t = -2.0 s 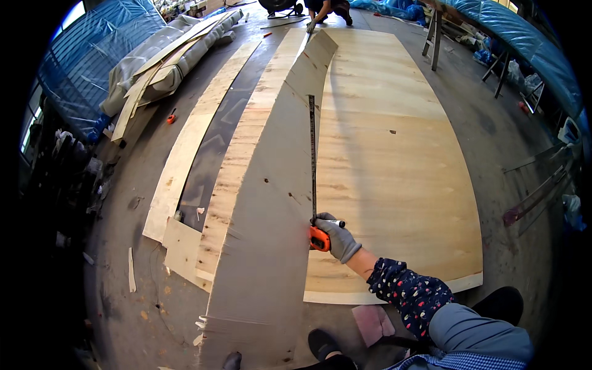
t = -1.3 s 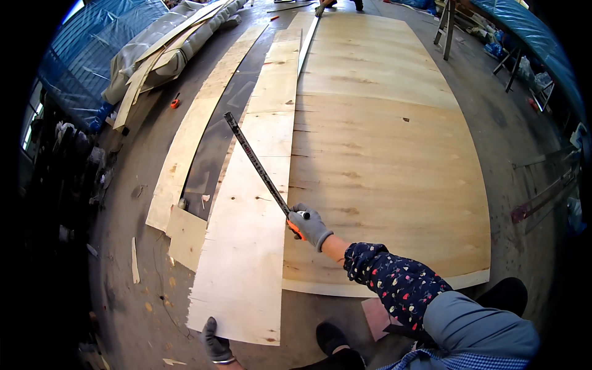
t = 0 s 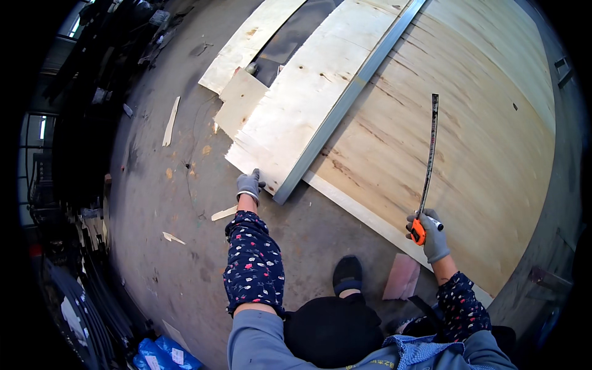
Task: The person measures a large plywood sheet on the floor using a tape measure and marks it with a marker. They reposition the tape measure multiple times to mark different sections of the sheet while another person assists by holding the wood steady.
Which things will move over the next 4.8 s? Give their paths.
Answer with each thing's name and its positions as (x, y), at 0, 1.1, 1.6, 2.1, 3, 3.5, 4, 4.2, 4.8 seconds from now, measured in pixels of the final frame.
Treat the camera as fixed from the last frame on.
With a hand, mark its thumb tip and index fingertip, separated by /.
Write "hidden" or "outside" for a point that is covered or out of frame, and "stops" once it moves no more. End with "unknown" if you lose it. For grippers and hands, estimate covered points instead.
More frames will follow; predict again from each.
orange tape measure: (418, 231) (417, 233) (409, 236) (400, 230) (421, 226) (419, 234) (402, 223) (399, 221) (396, 222)
white marker with black end: (434, 222) (434, 224) (421, 225) (405, 221) (424, 222) (422, 234) (405, 222) (402, 220) (398, 221)
long metal straightedge bar: (356, 85) (356, 85) (356, 85) (356, 85) (366, 91) (344, 103) (319, 94) (369, 53) (369, 53)
left hand: (257, 167)/(253, 175) (266, 169)/(263, 178) (266, 169)/(263, 179) (260, 176)/(257, 185) (306, 178)/(303, 180) (296, 189)/(284, 182) (274, 171)/(263, 163) (295, 181)/(289, 167) (307, 199)/(311, 174)
right hand: (422, 215)/(420, 212) (421, 216)/(419, 214) (408, 222)/(407, 221) (396, 220)/(396, 220) (418, 224)/(418, 222) (419, 233)/(420, 232) (403, 222)/(404, 219) (399, 220)/(401, 217) (395, 222)/(398, 218)

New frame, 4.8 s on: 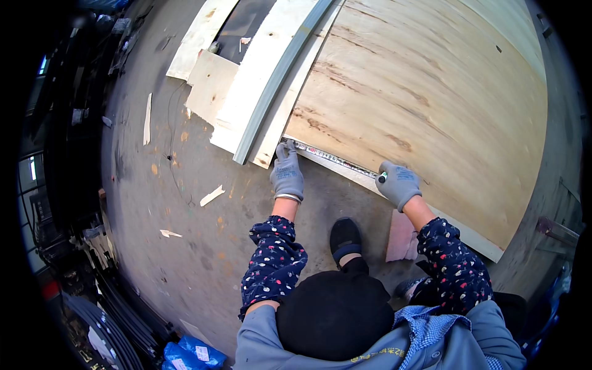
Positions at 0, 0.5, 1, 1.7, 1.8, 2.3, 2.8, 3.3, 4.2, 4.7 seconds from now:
orange tape measure: (381, 179) (377, 179) (429, 196) (464, 250) (464, 249) (468, 249) (470, 245) (469, 246) (470, 256) (477, 257)
white marker with black end: (383, 177) (378, 180) (432, 200) (467, 252) (468, 253) (472, 250) (473, 245) (472, 246) hidden hidden
left hand: (289, 167)/(289, 142) (283, 164)/(281, 139) (275, 160)/(276, 142) (240, 150)/(241, 129) (241, 150)/(243, 128) (266, 153)/(263, 139) (268, 152)/(265, 140) (245, 147)/(244, 138) (268, 157)/(263, 134) (276, 156)/(272, 134)
right hand: (380, 178)/(384, 174) (377, 179)/(380, 173) (425, 196)/(427, 192) (465, 250)/(466, 247) (465, 252)/(466, 250) (468, 251)/(469, 248) (470, 248)/(471, 243) (469, 249)/(471, 244) (469, 258)/(471, 255) (477, 258)/(480, 254)

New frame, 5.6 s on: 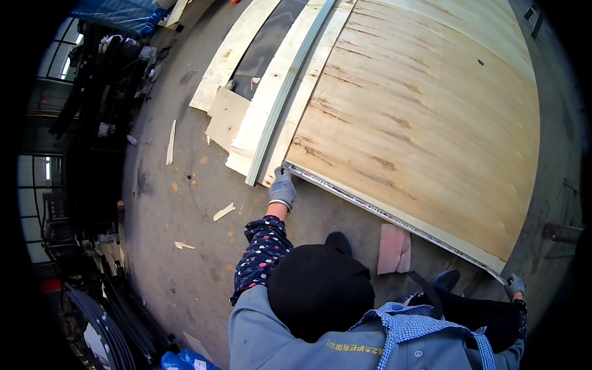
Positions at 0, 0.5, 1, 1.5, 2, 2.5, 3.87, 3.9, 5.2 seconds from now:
orange tape measure: (506, 283) (503, 280) (495, 276) (496, 272) (497, 271) (497, 271) (498, 270) (499, 270) (510, 276)
left hand: (286, 184)/(283, 162) (280, 178)/(278, 169) (259, 181)/(259, 160) (272, 174)/(267, 167) (274, 176)/(269, 164) (277, 175)/(269, 168) (251, 172)/(254, 153) (252, 173)/(254, 153) (283, 193)/(274, 165)
right hand: (508, 283)/(509, 282) (503, 280)/(504, 275) (496, 277)/(496, 275) (496, 274)/(497, 269) (496, 273)/(499, 268) (495, 273)/(499, 266) (495, 273)/(499, 266) (496, 273)/(499, 266) (506, 276)/(510, 274)

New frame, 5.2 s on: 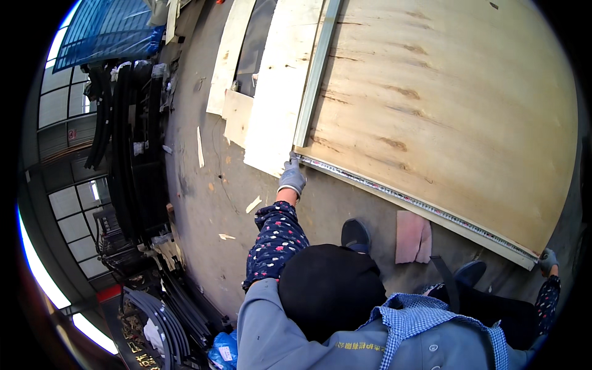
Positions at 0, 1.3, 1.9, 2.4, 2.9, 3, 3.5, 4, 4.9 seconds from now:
orange tape measure: (540, 260) hidden hidden (534, 194) (458, 190) (444, 196) (371, 202) (315, 205) (304, 201)
white marker with black end: hidden hidden hidden (536, 178) (468, 191) (455, 187) (352, 160) (307, 148) (287, 152)
long metal straightedge bar: (317, 63) (317, 63) (317, 63) (317, 63) (317, 63) (317, 63) (317, 63) (317, 63) (305, 78)
left hand: (301, 177)/(289, 152) (321, 170)/(315, 165) (329, 177)/(340, 177) (276, 212)/(283, 212) (289, 213)/(296, 215) (292, 207)/(299, 209) (297, 189)/(302, 192) (292, 191)/(299, 193) (287, 184)/(290, 195)

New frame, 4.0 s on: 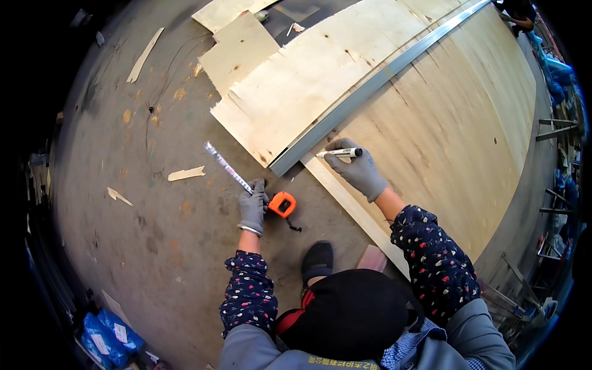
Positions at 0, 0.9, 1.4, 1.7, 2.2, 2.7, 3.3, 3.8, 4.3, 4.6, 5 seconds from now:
orange tape measure: (282, 204) (288, 201) (289, 202) (294, 202) (298, 203) (298, 203) (299, 203) (296, 202) (291, 189) (284, 191) (289, 184)
white marker with black end: (340, 153) (307, 140) (304, 142) (309, 140) (309, 144) (308, 145) (309, 146) (350, 155) (401, 234) (395, 228) (404, 218)
long metal straightedge bar: (384, 76) (379, 85) (377, 87) (378, 88) (380, 90) (383, 90) (384, 91) (390, 86) (385, 84) (402, 66) (421, 51)
left hand: (259, 178)/(263, 182) (268, 171)/(267, 186) (271, 174)/(273, 185) (278, 178)/(281, 184) (282, 180)/(285, 185) (282, 180)/(285, 185) (283, 181)/(285, 186) (280, 181)/(282, 186) (272, 172)/(274, 176) (271, 169)/(272, 175) (268, 162)/(266, 169)
right hand: (328, 156)/(330, 150) (297, 148)/(299, 145) (297, 149)/(299, 144) (298, 147)/(301, 145) (299, 150)/(300, 145) (299, 150)/(299, 145) (299, 151)/(301, 145) (338, 158)/(338, 152) (395, 231)/(397, 221) (392, 223)/(394, 214) (399, 216)/(402, 207)

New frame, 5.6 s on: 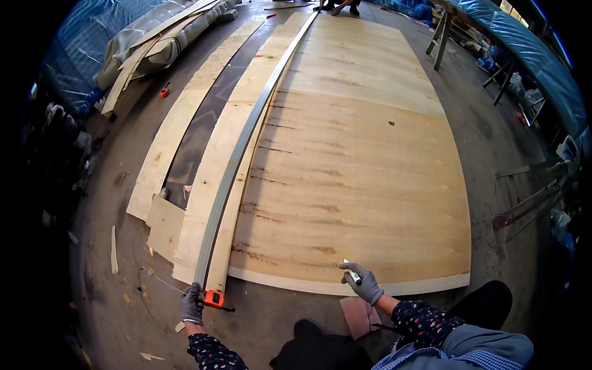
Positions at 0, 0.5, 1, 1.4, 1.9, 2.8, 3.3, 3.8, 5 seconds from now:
orange tape measure: (214, 299) (225, 301) (227, 304) (231, 317) (244, 317) (418, 308) (410, 346) outside hidden
white marker with black end: (352, 272) (354, 273) (351, 274) (348, 274) (334, 263) (423, 290) (420, 325) outside hidden
long metal straightedge bar: (238, 153) (236, 194) (237, 196) (259, 142) stops
left hand: (194, 284)/(196, 290) (209, 285)/(213, 290) (213, 285)/(216, 291) (218, 302)/(220, 306) (231, 302)/(228, 300) (399, 285)/(396, 293) (401, 309)/(400, 325) outside unknown
right hand: (346, 275)/(342, 268) (348, 276)/(343, 269) (346, 276)/(341, 270) (341, 276)/(338, 267) (331, 276)/(324, 263) (418, 314)/(406, 292) (408, 338)/(399, 331) outside unknown

